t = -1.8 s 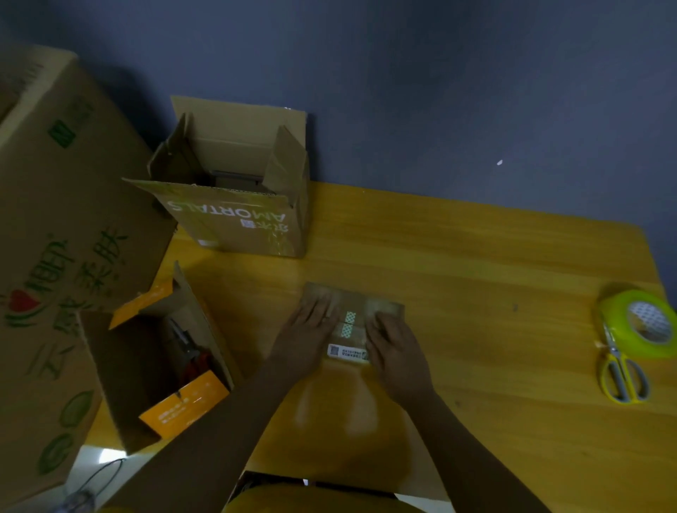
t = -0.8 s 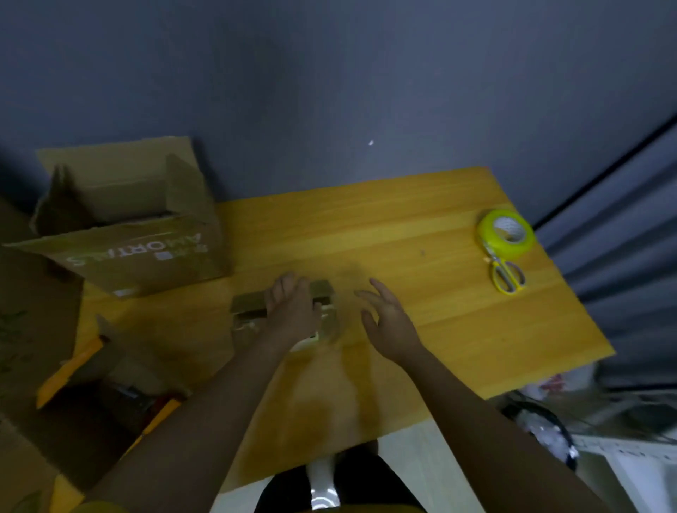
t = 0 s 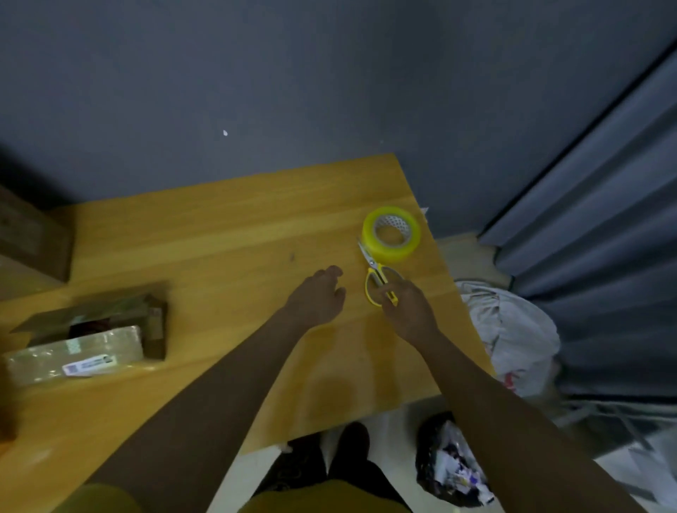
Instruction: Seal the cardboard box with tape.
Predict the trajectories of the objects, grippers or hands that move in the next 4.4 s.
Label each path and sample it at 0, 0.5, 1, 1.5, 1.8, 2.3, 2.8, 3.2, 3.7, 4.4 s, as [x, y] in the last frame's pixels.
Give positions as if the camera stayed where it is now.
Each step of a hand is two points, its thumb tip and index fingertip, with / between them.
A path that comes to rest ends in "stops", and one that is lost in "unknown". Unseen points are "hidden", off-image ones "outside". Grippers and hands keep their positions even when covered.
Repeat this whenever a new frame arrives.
yellow roll of packing tape: [391, 233] [391, 233] [387, 233] [380, 236] [380, 235] [380, 231] [378, 230] [379, 229] [398, 230] [377, 240]
yellow-handled scissors: [378, 277] [376, 272] [392, 268] [398, 274] [399, 292] [400, 298] stops
left hand: [343, 285]/[340, 270] [354, 244]/[362, 223] [361, 257]/[365, 251] [381, 252]/[378, 247] [379, 252]/[378, 248] [353, 269]/[351, 259] [366, 254]/[365, 253] [360, 225]/[355, 228] [350, 189]/[351, 188] [248, 172]/[241, 187]
right hand: [386, 302]/[379, 301] [371, 294]/[384, 284] [399, 283]/[400, 268] [406, 290]/[407, 271] [406, 312]/[407, 291] [404, 268]/[397, 258] [386, 259]/[380, 246] [375, 236]/[378, 223] [379, 208]/[386, 203] [338, 213]/[346, 211]

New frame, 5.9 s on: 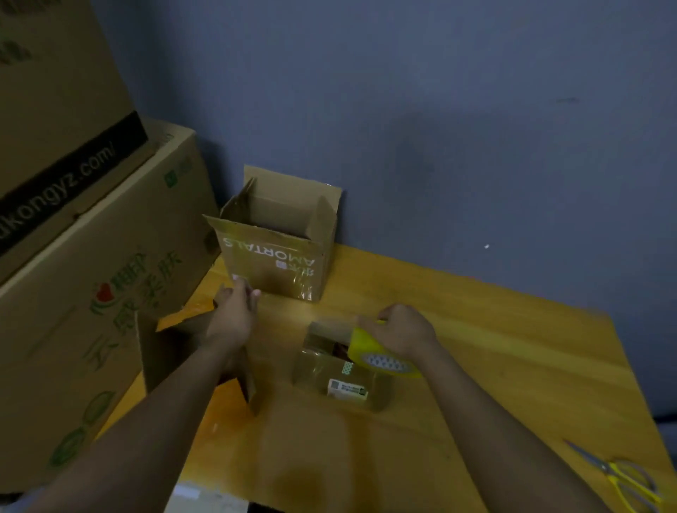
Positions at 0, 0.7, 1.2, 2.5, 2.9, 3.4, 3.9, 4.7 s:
yellow roll of packing tape: [383, 350] [371, 350] [388, 344] [379, 348] [384, 351] [419, 346] [414, 355] [419, 355]
left hand: [256, 287]/[250, 295] [264, 279]/[261, 285] [272, 287]/[270, 295] [265, 320]/[261, 322] [273, 320]/[261, 319] [306, 318]/[299, 321] [302, 332]/[292, 338] [321, 339]/[319, 346]
right hand: [353, 314]/[378, 315] [347, 318]/[378, 325] [360, 309]/[386, 311] [359, 321]/[382, 320] [362, 323]/[383, 323] [402, 320]/[422, 318] [390, 332]/[411, 328] [404, 331]/[412, 335]

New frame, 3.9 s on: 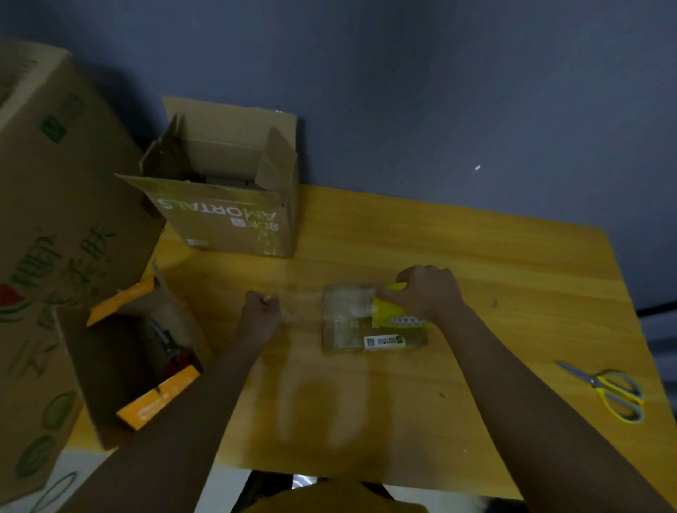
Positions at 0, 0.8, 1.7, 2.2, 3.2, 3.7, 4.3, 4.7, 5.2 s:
yellow roll of packing tape: [401, 307] [406, 307] [410, 307] [409, 306] [407, 305] [409, 307] [412, 308] [410, 306] [418, 307]
left hand: [275, 295]/[264, 303] [297, 300]/[297, 307] [308, 302]/[307, 310] [313, 304]/[322, 324] [329, 319]/[321, 309] [332, 296]/[334, 303] [353, 339]/[335, 280] [352, 333]/[335, 284] [351, 336]/[336, 287]
right hand: [372, 287]/[396, 276] [388, 284]/[398, 284] [395, 284]/[403, 288] [396, 284]/[403, 286] [390, 283]/[398, 285] [395, 285]/[401, 289] [395, 286]/[403, 282] [394, 283]/[408, 283] [409, 292]/[419, 291]

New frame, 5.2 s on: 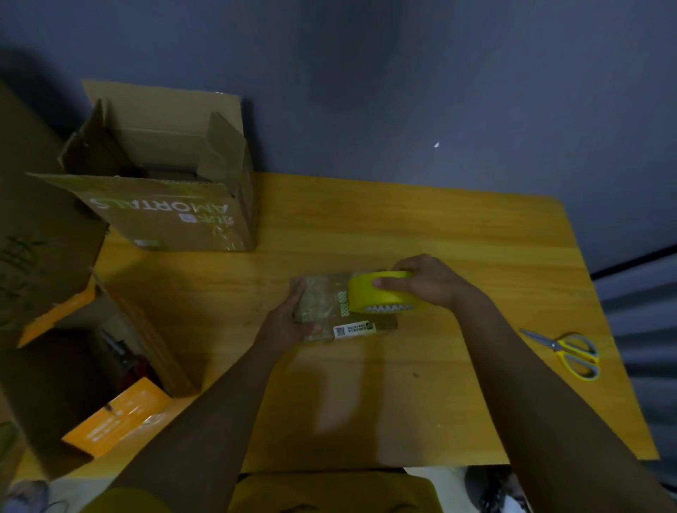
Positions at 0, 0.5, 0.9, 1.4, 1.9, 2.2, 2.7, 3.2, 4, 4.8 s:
small cardboard box with white label: [340, 309] [349, 305] [351, 304] [352, 304] [353, 303] [352, 303] [352, 304] [353, 304] [352, 298] [341, 304]
yellow roll of packing tape: [382, 292] [423, 292] [434, 287] [434, 295] [432, 298] [432, 297] [439, 295] [439, 293] [444, 293] [464, 302]
left hand: [319, 328]/[301, 278] [323, 328]/[300, 276] [327, 329]/[301, 277] [327, 329]/[304, 277] [328, 330]/[305, 275] [331, 330]/[304, 276] [331, 330]/[302, 277] [342, 307]/[305, 308] [401, 301]/[382, 276] [391, 308]/[378, 280]
right hand: [372, 278]/[384, 275] [389, 281]/[425, 280] [402, 275]/[431, 275] [397, 284]/[438, 292] [395, 286]/[436, 294] [396, 284]/[436, 294] [393, 283]/[432, 290] [394, 284]/[429, 293] [399, 283]/[427, 291] [436, 290]/[451, 273]

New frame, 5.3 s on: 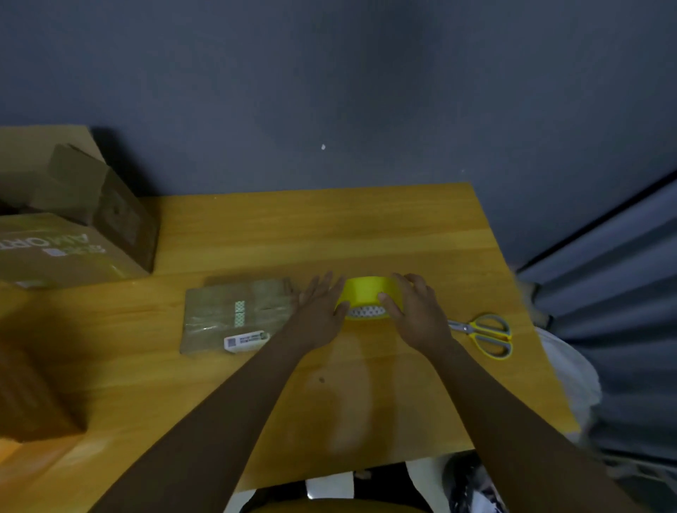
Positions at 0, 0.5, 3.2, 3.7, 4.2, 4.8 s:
yellow roll of packing tape: [369, 297] [384, 298] [365, 295] [363, 292] [365, 294] [361, 302]
yellow-handled scissors: [480, 332] [476, 329] hidden hidden [347, 244] [350, 260]
left hand: [347, 300]/[342, 272] [375, 290]/[351, 278] [350, 304]/[287, 270] [350, 300]/[287, 268] [348, 300]/[293, 269] [345, 300]/[301, 280]
right hand: [384, 294]/[393, 276] [485, 338]/[481, 323] unknown

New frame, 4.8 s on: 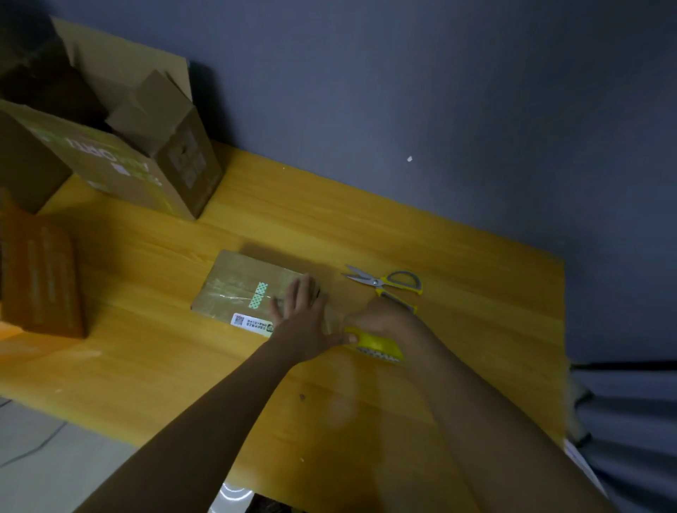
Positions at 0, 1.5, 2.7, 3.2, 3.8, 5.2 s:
small cardboard box with white label: [255, 295] [264, 313] [268, 320] [289, 327] stops
yellow roll of packing tape: [377, 343] [482, 377] stops
left hand: [359, 336]/[326, 290] [342, 309]/[338, 309] [325, 316]/[347, 294] [313, 313]/[305, 290] [313, 312]/[305, 292] [248, 324]/[245, 323]
right hand: [330, 320]/[352, 323] [445, 373]/[478, 366] [351, 324]/[354, 324] [361, 327]/[359, 334] [373, 332]/[377, 319] [334, 326]/[339, 326]

